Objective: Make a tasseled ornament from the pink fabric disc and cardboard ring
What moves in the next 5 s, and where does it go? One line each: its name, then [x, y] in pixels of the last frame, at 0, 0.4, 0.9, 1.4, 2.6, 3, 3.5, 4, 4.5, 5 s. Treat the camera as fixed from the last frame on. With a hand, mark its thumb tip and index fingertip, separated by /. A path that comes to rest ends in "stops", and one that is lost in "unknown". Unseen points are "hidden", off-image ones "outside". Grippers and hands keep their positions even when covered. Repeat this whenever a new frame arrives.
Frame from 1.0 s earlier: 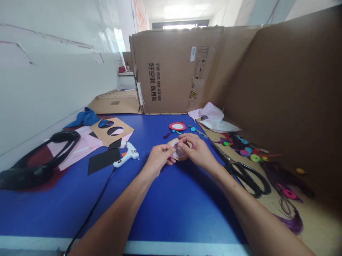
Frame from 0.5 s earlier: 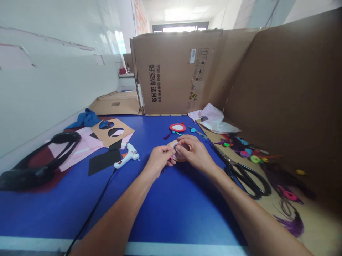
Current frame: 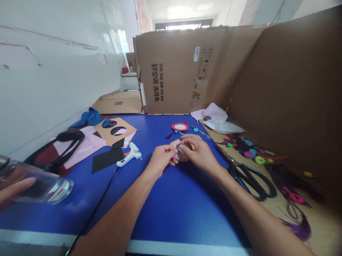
pink fabric disc with cardboard rim: [181, 150] [180, 151] [181, 150] [181, 151] [180, 144] [173, 140] [180, 141] [180, 143] [178, 142] [175, 141]
dark tassel with pink bead: hidden hidden hidden hidden [175, 156] [180, 156] [179, 160] [179, 166] [175, 159] [176, 156]
left hand: [176, 150]/[179, 153] [176, 150]/[179, 153] [178, 150]/[179, 152] [178, 151]/[180, 154] [177, 146]/[179, 150] [170, 145]/[172, 143] [178, 151]/[182, 149] [179, 151]/[182, 152] [176, 148]/[178, 150] [174, 144]/[174, 146]

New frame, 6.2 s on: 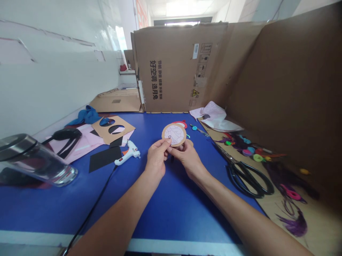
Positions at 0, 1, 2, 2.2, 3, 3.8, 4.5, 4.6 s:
pink fabric disc with cardboard rim: [174, 135] [175, 136] [169, 134] [171, 135] [179, 139] [209, 123] stops
dark tassel with pink bead: hidden [169, 154] [181, 153] [182, 154] [183, 156] [205, 141] stops
left hand: [173, 139]/[171, 142] [174, 141]/[173, 142] [166, 142]/[166, 138] [167, 143]/[167, 138] [170, 146]/[167, 142] [194, 166]/[194, 159] [173, 130]/[170, 130] [173, 127]/[170, 127]
right hand: [167, 148]/[173, 141] [181, 140]/[180, 137] [181, 141]/[181, 144] [181, 141]/[181, 145] [182, 140]/[183, 145] [211, 127]/[210, 130] stops

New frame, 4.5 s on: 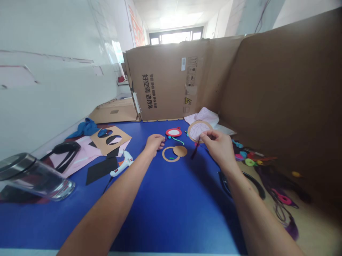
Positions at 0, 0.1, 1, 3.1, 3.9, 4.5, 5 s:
pink fabric disc with cardboard rim: [199, 132] [200, 131] [205, 128] [200, 131] [195, 133] [175, 145] [164, 138]
dark tassel with pink bead: [196, 149] [196, 148] [201, 144] [197, 149] [193, 152] [176, 166] [176, 164]
red-rimmed tasseled ornament: [174, 132] [174, 132] hidden hidden [167, 135] [157, 138] [157, 138]
right hand: [202, 135]/[201, 138] [202, 135]/[201, 138] [207, 132]/[205, 135] [204, 135]/[201, 138] [198, 136]/[196, 139] [178, 148]/[180, 152] [176, 150]/[178, 157]

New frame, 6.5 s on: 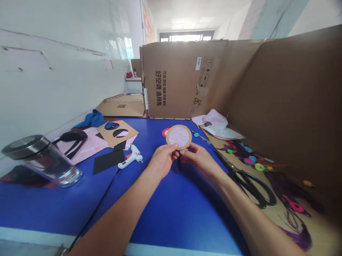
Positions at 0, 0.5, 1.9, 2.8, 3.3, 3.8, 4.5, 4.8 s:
pink fabric disc with cardboard rim: [178, 137] [176, 137] [170, 136] [174, 133] [175, 136] [174, 136] [172, 135] [169, 134]
dark tassel with pink bead: [179, 161] [178, 161] [192, 145] [178, 158] [178, 160] stops
left hand: [181, 145]/[180, 146] [179, 144]/[177, 146] [171, 142]/[171, 142] [174, 141]/[174, 142] [177, 142]/[175, 145] [176, 143]/[175, 145] [174, 141]/[172, 144] [172, 140]/[171, 143]
right hand: [179, 152]/[179, 148] [178, 154]/[180, 155] [198, 136]/[200, 137] [179, 149]/[182, 152] [177, 150]/[180, 154] stops

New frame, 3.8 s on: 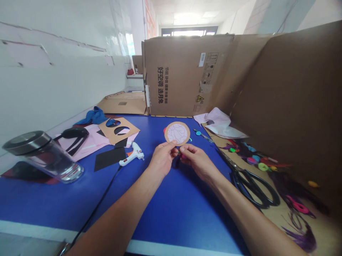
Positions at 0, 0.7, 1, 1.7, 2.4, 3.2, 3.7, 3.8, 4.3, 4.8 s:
right hand: [179, 147]/[181, 153] [178, 150]/[181, 153] [178, 149]/[181, 154] [180, 147]/[182, 152] [180, 147]/[181, 151] [180, 147]/[181, 151] [179, 148]/[181, 152] [179, 148]/[181, 152] [177, 149]/[177, 154] [184, 144]/[184, 145]

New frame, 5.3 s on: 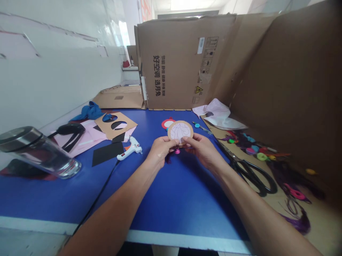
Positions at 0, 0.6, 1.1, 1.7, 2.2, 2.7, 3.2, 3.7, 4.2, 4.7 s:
pink fabric disc with cardboard rim: [180, 132] [173, 129] [172, 130] [175, 130] [181, 134] [182, 135] [184, 134] [183, 134] [185, 133] [189, 135]
dark tassel with pink bead: [173, 154] [171, 152] [171, 152] [172, 151] [172, 155] [172, 155] [176, 165] [175, 168] stops
left hand: [182, 140]/[180, 141] [175, 137]/[174, 138] [174, 137]/[174, 138] [176, 139]/[177, 138] [180, 143]/[181, 142] [182, 143]/[181, 143] [181, 141]/[182, 143] [178, 137]/[177, 141] [175, 133]/[173, 135] [170, 157]/[179, 154]
right hand: [182, 137]/[183, 138] [172, 146]/[174, 146] [172, 145]/[173, 148] [180, 137]/[181, 141] [178, 141]/[179, 142] [180, 143]/[181, 143] [181, 141]/[184, 143] [181, 140]/[184, 142] [182, 139]/[185, 140] [186, 140]/[189, 141]

